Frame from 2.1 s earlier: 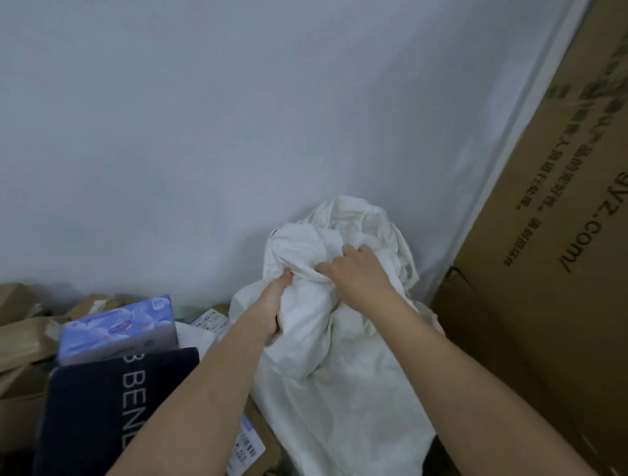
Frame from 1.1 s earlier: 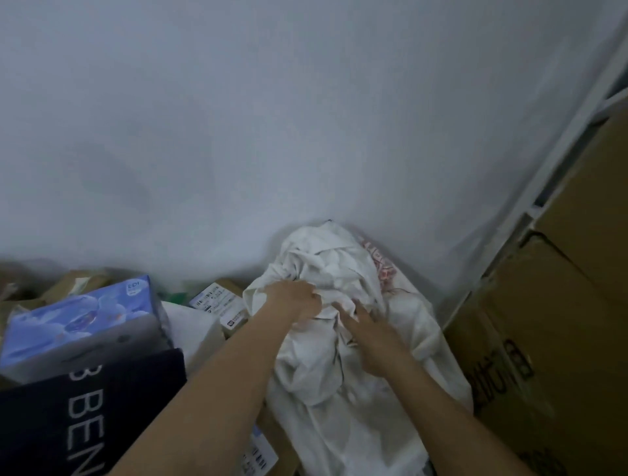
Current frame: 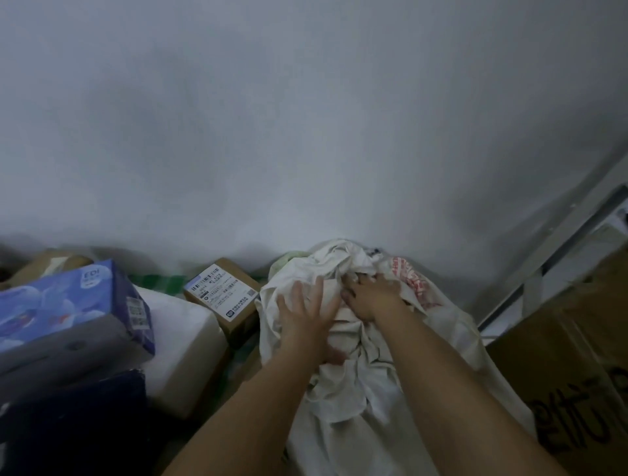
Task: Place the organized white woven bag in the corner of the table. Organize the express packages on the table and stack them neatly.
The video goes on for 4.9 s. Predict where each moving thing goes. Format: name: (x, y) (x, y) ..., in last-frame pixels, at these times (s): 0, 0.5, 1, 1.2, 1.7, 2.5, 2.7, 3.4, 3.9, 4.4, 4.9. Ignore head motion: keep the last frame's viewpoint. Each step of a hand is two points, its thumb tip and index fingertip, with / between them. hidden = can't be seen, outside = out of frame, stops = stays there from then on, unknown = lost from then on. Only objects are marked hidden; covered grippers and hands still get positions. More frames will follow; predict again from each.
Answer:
white woven bag: (368, 353) (367, 361) (376, 374) (376, 374) (372, 371) (392, 274) stops
left hand: (347, 352)/(338, 288) (339, 355)/(337, 277) (326, 342)/(333, 289) (327, 344)/(333, 289) (341, 350)/(337, 288) unknown
right hand: (342, 289)/(346, 271) (361, 381)/(351, 293) (349, 386)/(360, 306) (341, 440)/(364, 344) (359, 420)/(365, 339) unknown

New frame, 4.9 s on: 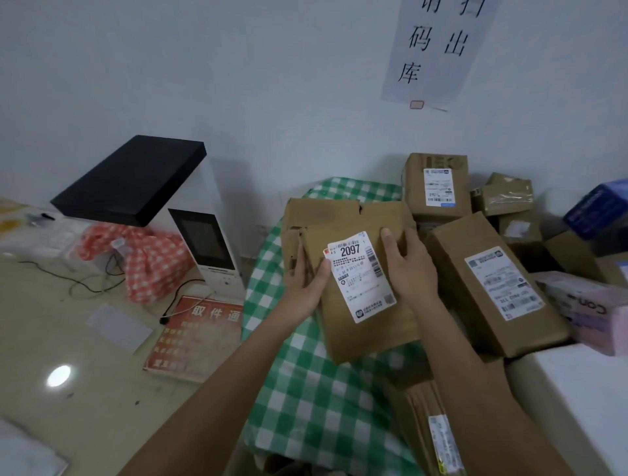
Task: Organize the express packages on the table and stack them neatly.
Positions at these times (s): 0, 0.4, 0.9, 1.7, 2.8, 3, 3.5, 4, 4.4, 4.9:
cardboard box labeled 2097: (361, 285) (346, 246) (326, 145) (330, 154) (329, 153) (327, 148) stops
long crumpled cardboard box: (339, 214) (339, 214) (339, 214) (339, 214) (339, 214) (339, 214) (346, 237) (344, 237) (344, 232) (343, 226)
left hand: (336, 254)/(304, 236) (318, 219)/(291, 188) (292, 104)/(285, 115) (322, 128)/(311, 135) (325, 182)/(324, 167) (325, 180)/(323, 168) (315, 210)/(310, 190) (311, 218)/(311, 199) (308, 212)/(308, 196) (305, 200)/(305, 191)
right hand: (386, 229)/(398, 222) (390, 192)/(387, 195) (362, 121)/(370, 119) (346, 144)/(361, 145) (347, 181)/(359, 170) (358, 199)/(369, 187) (366, 242)/(380, 231) (342, 261)/(345, 232) (359, 247)/(365, 222) (354, 229)/(354, 212)

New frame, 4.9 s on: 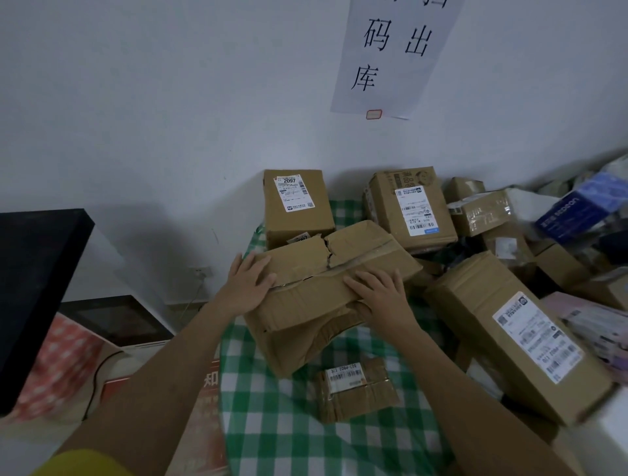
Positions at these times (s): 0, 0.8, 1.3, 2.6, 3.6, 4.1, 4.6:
long crumpled cardboard box: (329, 290) (330, 305) (321, 271) (319, 292) (288, 335) (272, 332) (270, 326)
left hand: (276, 273)/(268, 254) (291, 300)/(245, 273) (238, 235)/(238, 250) (311, 256)/(299, 241) (273, 293)/(250, 282) (245, 298)/(228, 292) (240, 300)/(229, 287)
right hand: (351, 300)/(344, 274) (378, 257)/(402, 245) (417, 224)/(424, 234) (352, 294)/(382, 306) (304, 313)/(318, 292) (285, 321)/(297, 302) (286, 327)/(305, 308)

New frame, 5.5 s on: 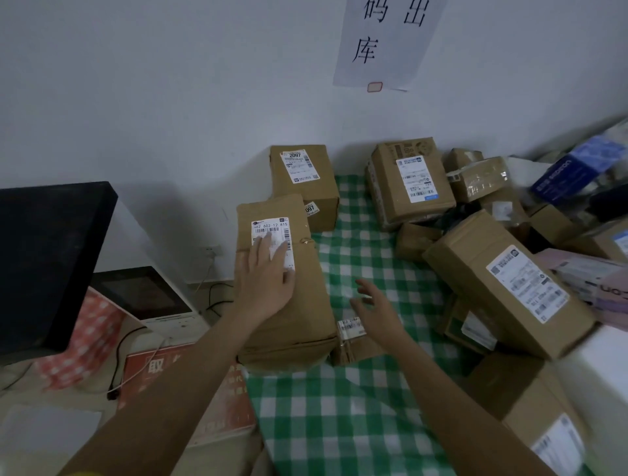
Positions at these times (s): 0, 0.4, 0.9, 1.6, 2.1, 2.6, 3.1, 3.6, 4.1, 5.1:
long crumpled cardboard box: (282, 283) (275, 279) (268, 279) (271, 284) stops
small flat cardboard box with wraparound label: (358, 340) (367, 335) (370, 329) (396, 258) (381, 235) (372, 183) (352, 183) (347, 179) stops
printed cardboard box with blue-marked label: (410, 183) (410, 183) (410, 183) (410, 183) (410, 183) (410, 183) (410, 183) (410, 183) (410, 182) (397, 171)
left hand: (291, 263)/(285, 236) (313, 278)/(309, 255) (315, 279)/(310, 257) (388, 264)/(368, 245) (352, 252)/(353, 214) (332, 183)/(328, 168) (321, 177)/(324, 172) (321, 178)/(323, 169) (396, 175)/(387, 182) (384, 139)/(377, 145)
right hand: (351, 297)/(357, 278) (366, 352)/(367, 308) (375, 345)/(370, 302) (387, 281)/(410, 231) (395, 265)/(404, 215) (371, 197)/(394, 189) (346, 199)/(364, 192) (353, 191)/(361, 173) (426, 166)/(449, 167) (419, 165)/(442, 161)

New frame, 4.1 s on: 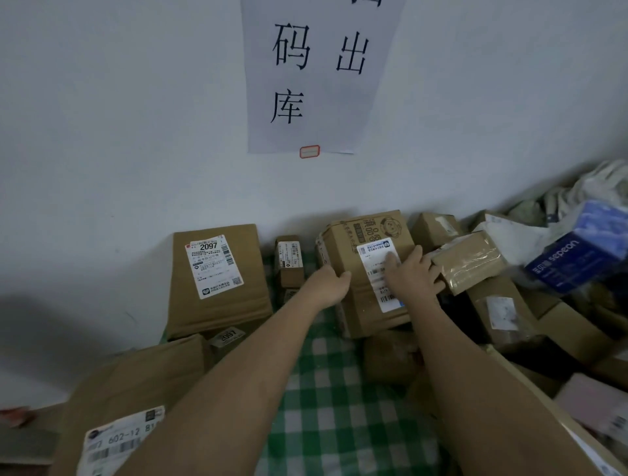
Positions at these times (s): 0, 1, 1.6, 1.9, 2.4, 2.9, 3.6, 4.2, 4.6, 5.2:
long crumpled cardboard box: (123, 412) (123, 412) (123, 412) (123, 412) (123, 412) (181, 439) (193, 434) (101, 425) stops
printed cardboard box with blue-marked label: (373, 273) (347, 294) (352, 422) outside outside (291, 428) (284, 392) (258, 389) stops
small cardboard box with label marked 2: (466, 261) (466, 261) (466, 261) (466, 261) (466, 261) (466, 261) (466, 261) (466, 261) (466, 261) (359, 302)
left hand: (352, 272)/(341, 276) (319, 263)/(313, 260) outside/(284, 419) outside outside outside/(208, 466) (228, 475)/(207, 444) outside outside (395, 344)/(386, 317)
right hand: (392, 253)/(421, 249) (383, 290)/(417, 271) (418, 464)/(456, 390) outside/(444, 445) outside outside/(352, 442) outside/(307, 432) outside outside (459, 334)/(438, 320)

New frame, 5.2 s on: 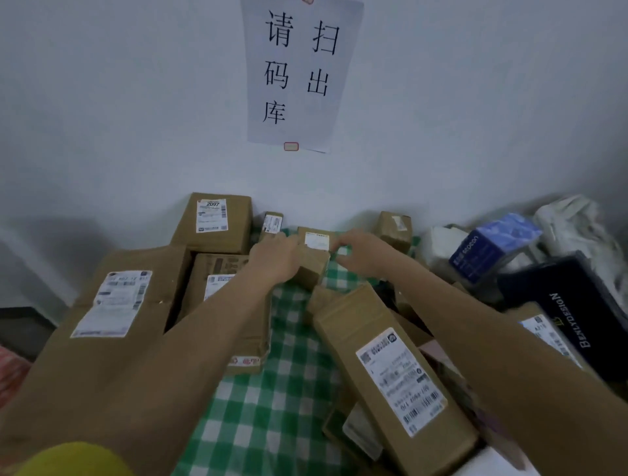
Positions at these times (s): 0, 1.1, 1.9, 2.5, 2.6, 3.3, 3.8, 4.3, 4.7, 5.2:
small cardboard box with label marked 2: (310, 260) (314, 280) (313, 275) (313, 229) (312, 225) (307, 227) (315, 232) (292, 238) stops
small narrow cardboard box with white label: hidden (313, 239) (335, 236) (335, 253) (335, 253) (335, 253) (335, 253) (335, 253) (328, 233) (316, 233)
left hand: (297, 257)/(298, 244) (306, 273)/(315, 245) (305, 274)/(314, 246) (317, 243)/(298, 196) (317, 221)/(287, 190) (286, 235)/(268, 230) (276, 237)/(259, 215) (277, 246)/(274, 224) (286, 241)/(289, 230) (292, 241)/(288, 232)
right hand: (336, 256)/(331, 252) (323, 255)/(317, 223) (330, 238)/(340, 232) (312, 236)/(327, 198) (311, 234)/(327, 194) (304, 216)/(327, 211) (303, 224)/(331, 216) (293, 245)/(298, 225) (321, 235)/(330, 214) (311, 242)/(326, 229)

